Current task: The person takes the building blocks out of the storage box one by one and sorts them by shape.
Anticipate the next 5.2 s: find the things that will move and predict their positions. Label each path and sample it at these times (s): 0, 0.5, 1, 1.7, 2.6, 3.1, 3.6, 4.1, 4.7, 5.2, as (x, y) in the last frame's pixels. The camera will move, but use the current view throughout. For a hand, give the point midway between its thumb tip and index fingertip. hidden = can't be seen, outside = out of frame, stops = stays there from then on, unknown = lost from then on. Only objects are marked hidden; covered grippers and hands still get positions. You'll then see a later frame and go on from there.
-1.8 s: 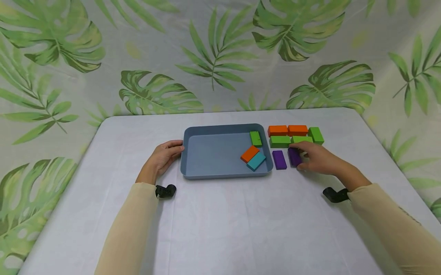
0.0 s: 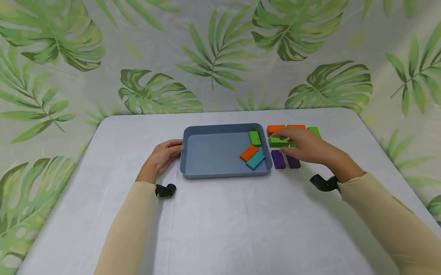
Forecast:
orange block: (249, 153) (249, 153) (245, 155) (244, 155) (240, 147) (257, 141) (284, 137) (306, 138) (313, 140) (313, 150)
right hand: (278, 144) (248, 149) (248, 155) (246, 157) (242, 148) (258, 142) (285, 138) (306, 139) (314, 142) (314, 150)

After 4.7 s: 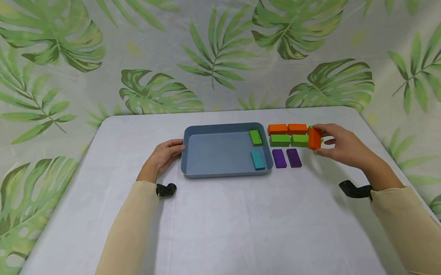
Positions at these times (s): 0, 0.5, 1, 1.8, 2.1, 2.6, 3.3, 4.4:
orange block: (314, 139) (314, 149) (311, 155) (307, 157) stops
right hand: (315, 141) (315, 149) (312, 155) (308, 157) (308, 157) (310, 146) (274, 138) (256, 159)

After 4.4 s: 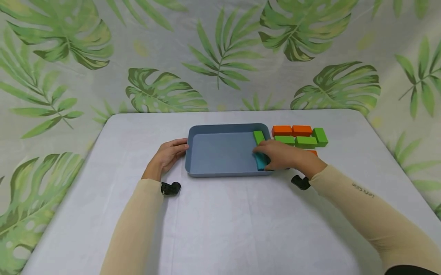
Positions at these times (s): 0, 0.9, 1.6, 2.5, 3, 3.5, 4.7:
teal block: (260, 160) (265, 150) (280, 148) (328, 155) (339, 157) (331, 159) (327, 158)
right hand: (260, 160) (266, 149) (282, 149) (328, 154) (339, 157) (331, 157) (326, 157)

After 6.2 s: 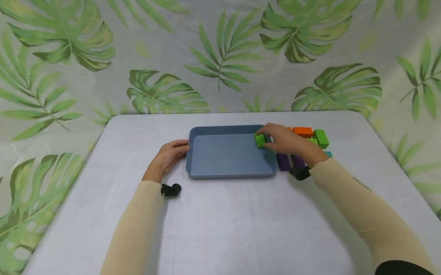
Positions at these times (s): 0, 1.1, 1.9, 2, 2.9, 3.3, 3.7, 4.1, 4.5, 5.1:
green block: (260, 140) (259, 142) (259, 144) (259, 143) (273, 131) (299, 129) (325, 131) (343, 138) (351, 147) (345, 158)
right hand: (262, 140) (259, 142) (259, 143) (258, 141) (275, 131) (300, 130) (324, 133) (341, 139) (348, 148) (345, 158)

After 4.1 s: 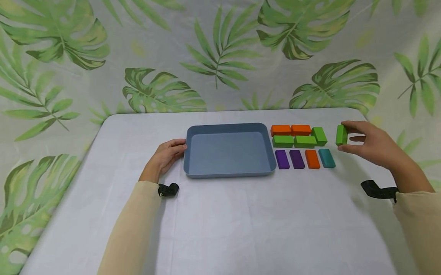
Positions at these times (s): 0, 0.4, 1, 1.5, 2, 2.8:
green block: (341, 135) (349, 144) (343, 155) stops
right hand: (340, 136) (347, 145) (343, 155) (341, 157) (341, 154) (353, 145)

